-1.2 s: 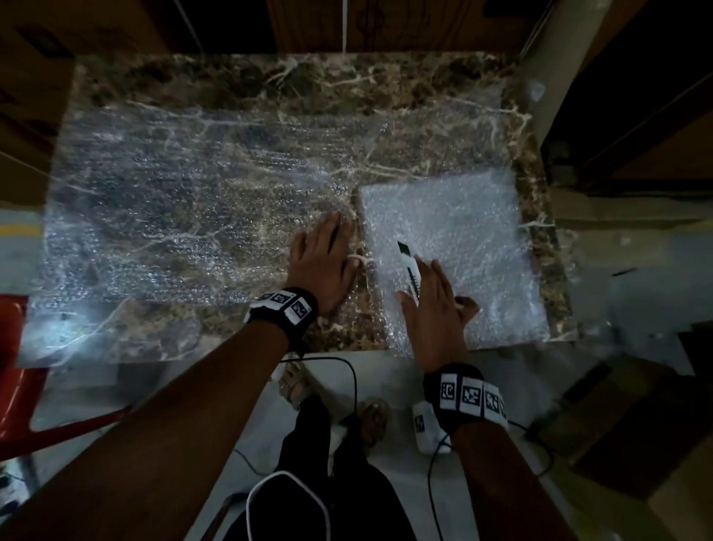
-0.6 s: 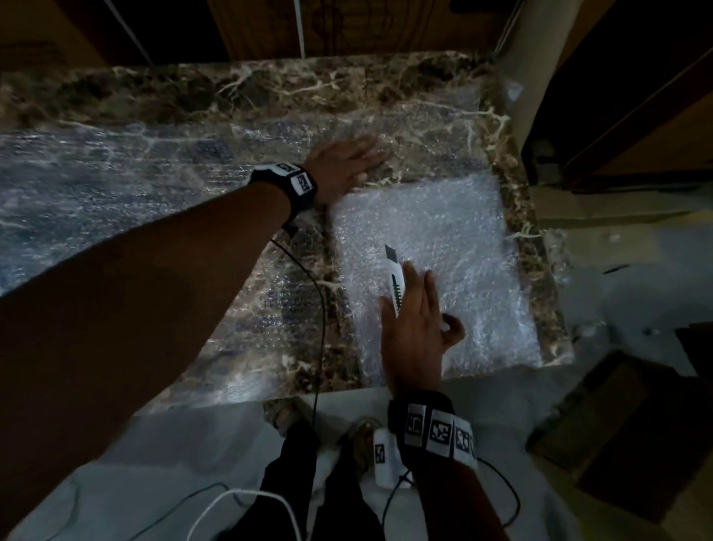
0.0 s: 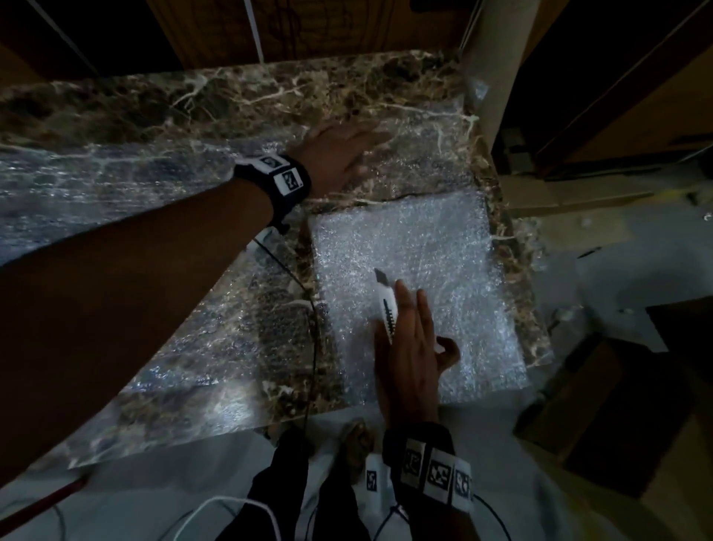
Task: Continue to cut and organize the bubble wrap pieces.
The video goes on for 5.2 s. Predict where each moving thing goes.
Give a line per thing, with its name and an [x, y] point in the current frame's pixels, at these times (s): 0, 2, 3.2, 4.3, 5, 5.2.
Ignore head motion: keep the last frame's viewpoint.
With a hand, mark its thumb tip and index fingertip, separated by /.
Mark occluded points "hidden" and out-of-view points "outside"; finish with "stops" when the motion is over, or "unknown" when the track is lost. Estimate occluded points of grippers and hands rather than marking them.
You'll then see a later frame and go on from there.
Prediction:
white utility knife: [388, 307] [296, 233] [369, 282] [406, 263] [449, 271] [426, 236]
stack of bubble wrap squares: [414, 299] [389, 293] [432, 325] [444, 302] [450, 299] [452, 297]
large clear bubble wrap sheet: [178, 195] [94, 219] [177, 217] [157, 249] [156, 257] [155, 262]
left hand: [365, 164]/[386, 132] [287, 191]/[306, 156] [371, 190]/[418, 167] [281, 246]/[282, 209] [315, 254]/[303, 206] [304, 276]/[293, 229]
right hand: [379, 319]/[398, 285] [294, 247]/[308, 258] [367, 297]/[379, 266] [394, 278]/[413, 240] [444, 289]/[456, 262] [423, 245]/[430, 221]

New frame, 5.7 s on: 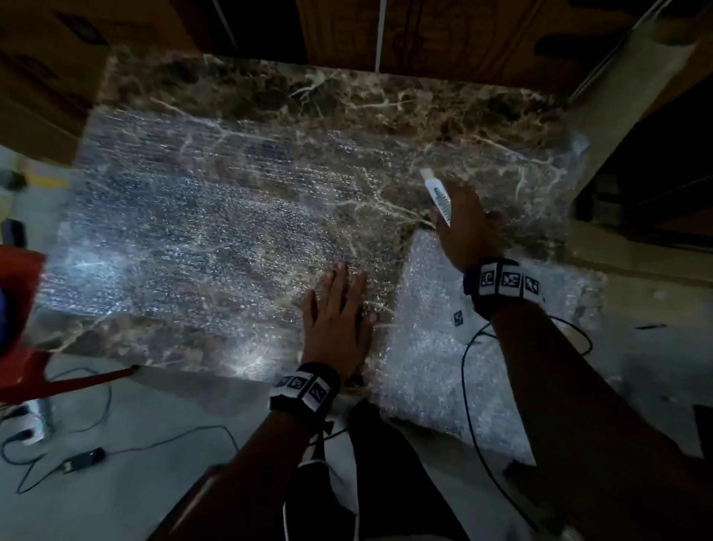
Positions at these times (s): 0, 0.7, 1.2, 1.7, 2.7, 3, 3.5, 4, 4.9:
white utility knife: [439, 199] [585, 352] [607, 397] [432, 301] [422, 267] [401, 268] [355, 245] [296, 189] [288, 188]
stack of bubble wrap squares: [485, 346] [493, 360] [487, 387] [318, 312] [321, 283] [316, 287] [315, 290] [310, 290] [312, 297]
large clear bubble wrap sheet: [243, 223] [189, 200] stops
left hand: [370, 311]/[360, 271] [438, 343]/[396, 302] [449, 350]/[413, 309] [261, 286]/[228, 255] [252, 259]/[247, 223] [252, 265]/[251, 224] [263, 260]/[269, 224] [256, 195]/[256, 171] [265, 203]/[262, 172]
right hand: [438, 212]/[450, 186] [520, 365]/[574, 374] [544, 389]/[561, 392] [384, 305]/[416, 306] [381, 278]/[416, 277] [370, 282]/[405, 284] [350, 257]/[371, 256] [304, 195]/[306, 179] [307, 191]/[305, 181]

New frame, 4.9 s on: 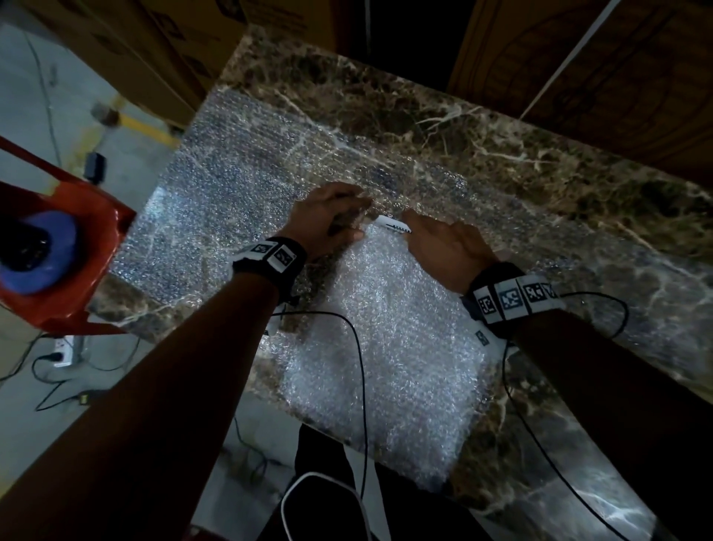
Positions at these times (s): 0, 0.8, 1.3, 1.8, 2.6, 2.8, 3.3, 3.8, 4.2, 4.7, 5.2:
white utility knife: [393, 226] [466, 260] [486, 268] [581, 319] [342, 250] [348, 239] [346, 237] [304, 323] [287, 360] [255, 409] [349, 325]
stack of bubble wrap squares: [385, 351] [400, 349] stops
left hand: [363, 235]/[368, 200] [364, 221]/[378, 191] [433, 286]/[427, 218] [437, 286]/[430, 220] [325, 239]/[346, 202] [326, 244]/[352, 200] [332, 243]/[356, 205] [311, 255]/[341, 236] [296, 291]/[327, 275] [295, 293]/[325, 277] [303, 305]/[322, 257]
right hand: [414, 236]/[413, 224] [495, 282]/[482, 251] [509, 283]/[498, 261] [609, 338]/[603, 298] [324, 269]/[340, 270] [332, 256]/[352, 255] [333, 254]/[346, 259] [285, 354]/[300, 350] [273, 395]/[294, 385] [243, 439]/[257, 439] [330, 345]/[361, 325]

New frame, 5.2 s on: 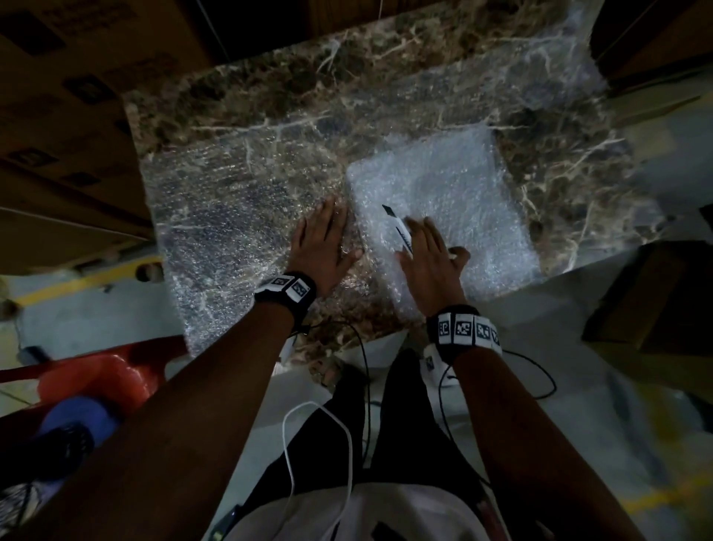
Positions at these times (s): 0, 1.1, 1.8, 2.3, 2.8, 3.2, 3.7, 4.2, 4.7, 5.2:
white utility knife: [401, 231] [429, 250] [449, 235] [390, 147] [411, 99] [443, 86] [531, 194] [575, 186] [599, 195] [603, 193]
stack of bubble wrap squares: [441, 218] [459, 235] [479, 222] [488, 220] [488, 220] [488, 220] [497, 225] [508, 236] [517, 245] [517, 251]
large clear bubble wrap sheet: [256, 218] [251, 225] [255, 226] [265, 232] [276, 240] [280, 237] [285, 229] [287, 235] stops
left hand: [358, 250]/[341, 208] [334, 166]/[366, 138] [343, 184]/[339, 144] [363, 223]/[343, 183] [375, 239]/[350, 202] [402, 232]/[377, 195] [430, 286]/[408, 236] [433, 269]/[420, 233] [485, 250]/[436, 236] [495, 257]/[430, 213]
right hand: [400, 255]/[409, 224] [423, 268]/[434, 236] [444, 251]/[453, 220] [387, 169]/[396, 148] [414, 121]/[425, 93] [446, 108]/[456, 83] [499, 234]/[535, 196] [521, 240]/[574, 214] [547, 235]/[585, 214] [588, 208]/[605, 201]

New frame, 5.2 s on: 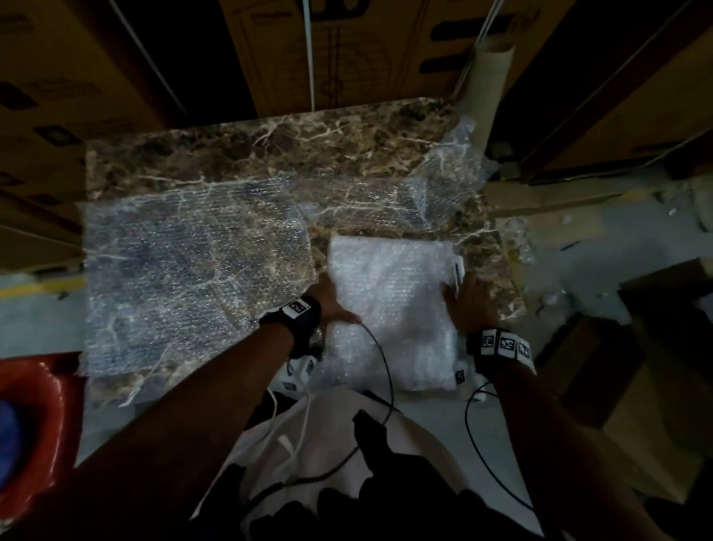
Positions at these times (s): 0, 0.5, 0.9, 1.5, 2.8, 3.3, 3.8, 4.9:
white utility knife: [459, 273] [452, 238] [450, 236] [471, 252] [454, 295] [431, 266] [437, 236] [352, 200]
stack of bubble wrap squares: [392, 312] [392, 312] [401, 310] [401, 310] [366, 347] [361, 349] [366, 350] [300, 344]
left hand: [361, 316]/[322, 271] [422, 285]/[412, 238] [436, 262]/[426, 214] [444, 252]/[404, 196] [340, 354]/[305, 299] [338, 350]/[291, 316] [348, 361]/[326, 327] [256, 352]/[253, 340]
right hand: [443, 284]/[465, 280] [467, 244]/[462, 237] [470, 246]/[459, 231] [463, 266]/[476, 254] [448, 310]/[458, 313] [447, 274]/[436, 259] [446, 247]/[445, 239] [354, 215]/[360, 208]

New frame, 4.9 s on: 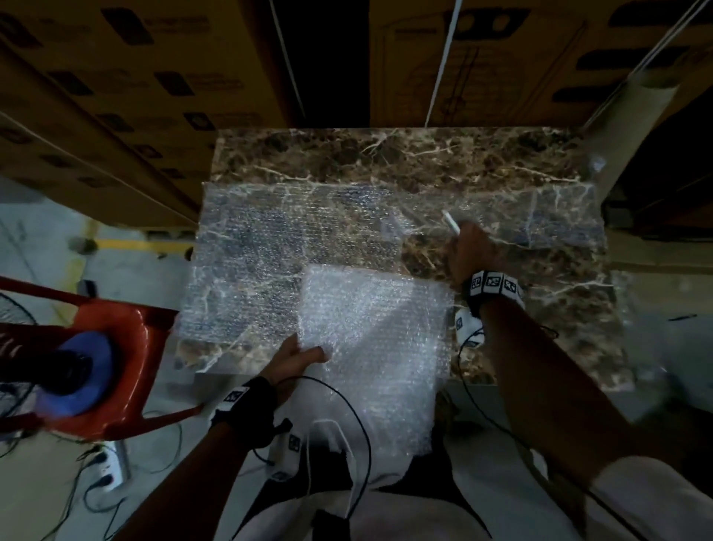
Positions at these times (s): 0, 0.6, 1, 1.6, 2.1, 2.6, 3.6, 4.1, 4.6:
white utility knife: [452, 223] [434, 305] [438, 292] [437, 288] [437, 278] [399, 269] [326, 226] [327, 229] [391, 231]
stack of bubble wrap squares: [372, 359] [358, 325] [364, 311] [368, 308] [373, 310] [370, 314] [360, 331] stops
large clear bubble wrap sheet: [292, 257] [255, 246] stops
left hand: [331, 357]/[329, 344] [296, 318]/[296, 314] [300, 304]/[292, 282] [303, 302]/[289, 275] [312, 307]/[301, 275] [313, 308]/[307, 279] [306, 250]/[300, 227] [304, 251]/[304, 235] [331, 232]/[335, 202]
right hand: [451, 239]/[458, 233] [390, 302]/[434, 302] [388, 296]/[433, 296] [393, 293]/[436, 292] [394, 292]/[436, 292] [392, 284]/[406, 278] [337, 227]/[337, 222] [343, 228]/[340, 225] [402, 233]/[399, 228]

